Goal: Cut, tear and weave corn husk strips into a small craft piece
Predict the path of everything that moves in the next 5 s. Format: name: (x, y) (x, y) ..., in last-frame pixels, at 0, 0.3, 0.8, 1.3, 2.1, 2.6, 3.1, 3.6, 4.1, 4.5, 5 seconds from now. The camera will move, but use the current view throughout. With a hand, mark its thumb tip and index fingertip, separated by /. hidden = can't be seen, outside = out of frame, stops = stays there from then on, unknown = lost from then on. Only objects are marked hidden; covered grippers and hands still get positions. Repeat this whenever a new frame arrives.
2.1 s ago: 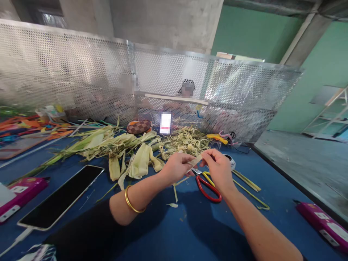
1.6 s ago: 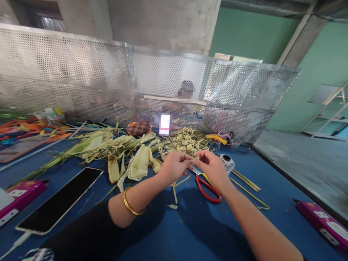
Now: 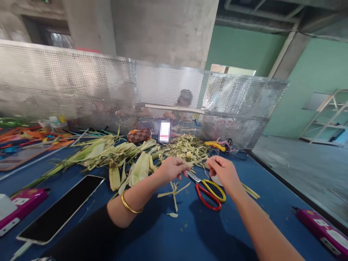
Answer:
red and yellow handled scissors: (206, 190) (203, 190) (206, 181) (207, 182) (204, 182) (204, 196) stops
small pale corn husk strip: (191, 167) (188, 166) (182, 158) (182, 155) (183, 156) (187, 161) (185, 163) (180, 154) (181, 152) (186, 150) (186, 150)
left hand: (189, 168)/(189, 174) (186, 163)/(188, 167) (179, 155)/(182, 159) (178, 154)/(181, 158) (182, 157)/(183, 162) (189, 166)/(188, 162) (190, 167)/(188, 166) (188, 155)/(187, 163) (188, 157)/(185, 162) (188, 159)/(188, 160) (187, 159)/(187, 161)
right hand: (205, 160)/(208, 167) (209, 190)/(207, 187) (210, 185)/(200, 171) (198, 182)/(197, 171) (197, 180)/(199, 172) (204, 174)/(199, 167) (188, 163)/(188, 167) (190, 167)/(182, 165) (189, 165)/(184, 167) (188, 163)/(189, 168) (189, 162)/(191, 164)

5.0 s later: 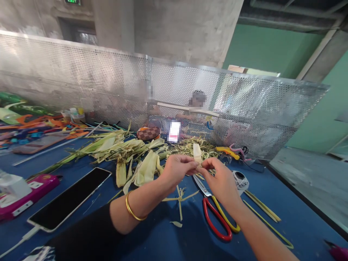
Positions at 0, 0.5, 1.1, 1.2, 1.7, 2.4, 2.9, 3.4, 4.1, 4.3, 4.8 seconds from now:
left hand: (198, 164)/(198, 166) (202, 165)/(201, 168) (203, 168)/(197, 171) (201, 167)/(196, 170) (200, 166)/(198, 168) (204, 165)/(200, 168) (206, 170)/(202, 170) (205, 168)/(199, 166) (200, 163)/(196, 167) (201, 164)/(198, 167) (203, 165)/(203, 170)
right hand: (200, 167)/(202, 169) (199, 169)/(201, 175) (200, 171)/(200, 177) (200, 169)/(200, 174) (202, 169)/(199, 171) (203, 166)/(203, 172) (204, 167)/(205, 170) (202, 167)/(203, 173) (205, 166)/(200, 166) (206, 167)/(201, 169) (205, 166)/(204, 170)

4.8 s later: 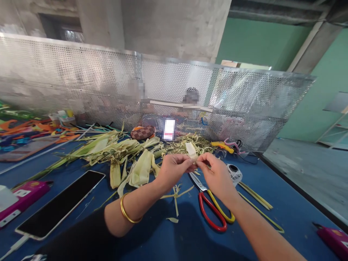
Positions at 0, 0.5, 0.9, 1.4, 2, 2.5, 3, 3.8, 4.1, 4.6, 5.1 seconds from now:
left hand: (196, 161)/(196, 166) (193, 161)/(193, 168) (196, 162)/(192, 164) (196, 160)/(192, 164) (195, 160)/(190, 162) (197, 161)/(192, 164) (195, 160)/(191, 165) (195, 161)/(193, 167) (195, 160)/(194, 164) (196, 160)/(194, 162) (196, 163)/(197, 166)
right hand: (198, 162)/(197, 166) (195, 162)/(196, 165) (195, 161)/(195, 169) (198, 162)/(193, 163) (196, 160)/(196, 165) (196, 161)/(196, 163) (197, 161)/(195, 164) (197, 162)/(199, 159) (198, 161)/(200, 161) (198, 161)/(196, 164) (198, 160)/(201, 157)

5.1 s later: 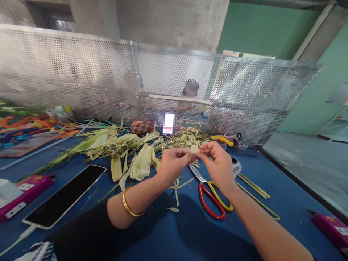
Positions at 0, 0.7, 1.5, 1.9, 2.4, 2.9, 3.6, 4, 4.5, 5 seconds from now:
left hand: (196, 155)/(197, 158) (194, 152)/(192, 158) (196, 154)/(195, 157) (193, 150)/(192, 156) (194, 153)/(192, 154) (194, 152)/(189, 155) (195, 153)/(194, 156) stops
right hand: (197, 153)/(201, 150) (198, 154)/(194, 156) (197, 154)/(200, 153) (197, 154)/(195, 155) (197, 153)/(198, 155) (196, 155)/(193, 155) (197, 152)/(200, 152) (197, 153)/(195, 151) (197, 153)/(193, 154) (196, 154)/(194, 157)

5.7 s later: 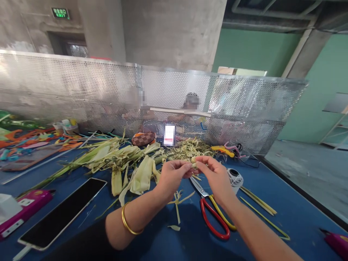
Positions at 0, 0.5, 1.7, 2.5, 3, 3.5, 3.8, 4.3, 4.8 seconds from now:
small pale corn husk strip: (194, 162) (195, 167) (192, 170) (192, 171) (192, 169) (193, 164) (194, 165) (194, 165) (194, 169)
right hand: (196, 162)/(195, 161) (196, 166)/(197, 170) (194, 169)/(193, 170) (193, 170)/(193, 172) (193, 170)/(191, 172) (194, 165)/(194, 166) (195, 168)/(196, 168) stops

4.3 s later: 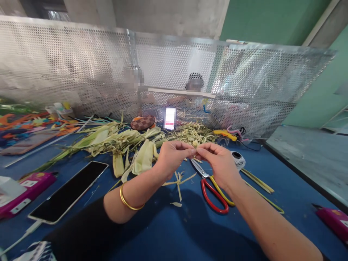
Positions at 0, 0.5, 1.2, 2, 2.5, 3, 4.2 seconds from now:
small pale corn husk strip: (196, 147) (196, 152) (199, 146) (196, 148) (195, 149) (205, 160) hidden
cross-shaped woven husk piece: (178, 182) (178, 182) (178, 182) (178, 182) (178, 182) (178, 182) (189, 177)
left hand: (197, 152)/(197, 152) (198, 152)/(194, 152) (196, 147)/(194, 148) (197, 149)/(195, 151) (195, 151)/(195, 152) (183, 155)/(178, 166) (196, 174)/(193, 179)
right hand: (196, 150)/(197, 150) (197, 151)/(198, 150) (207, 140)/(202, 141) (197, 149)/(197, 152) (195, 152)/(196, 154) (209, 157)/(209, 160) (199, 172)/(200, 175)

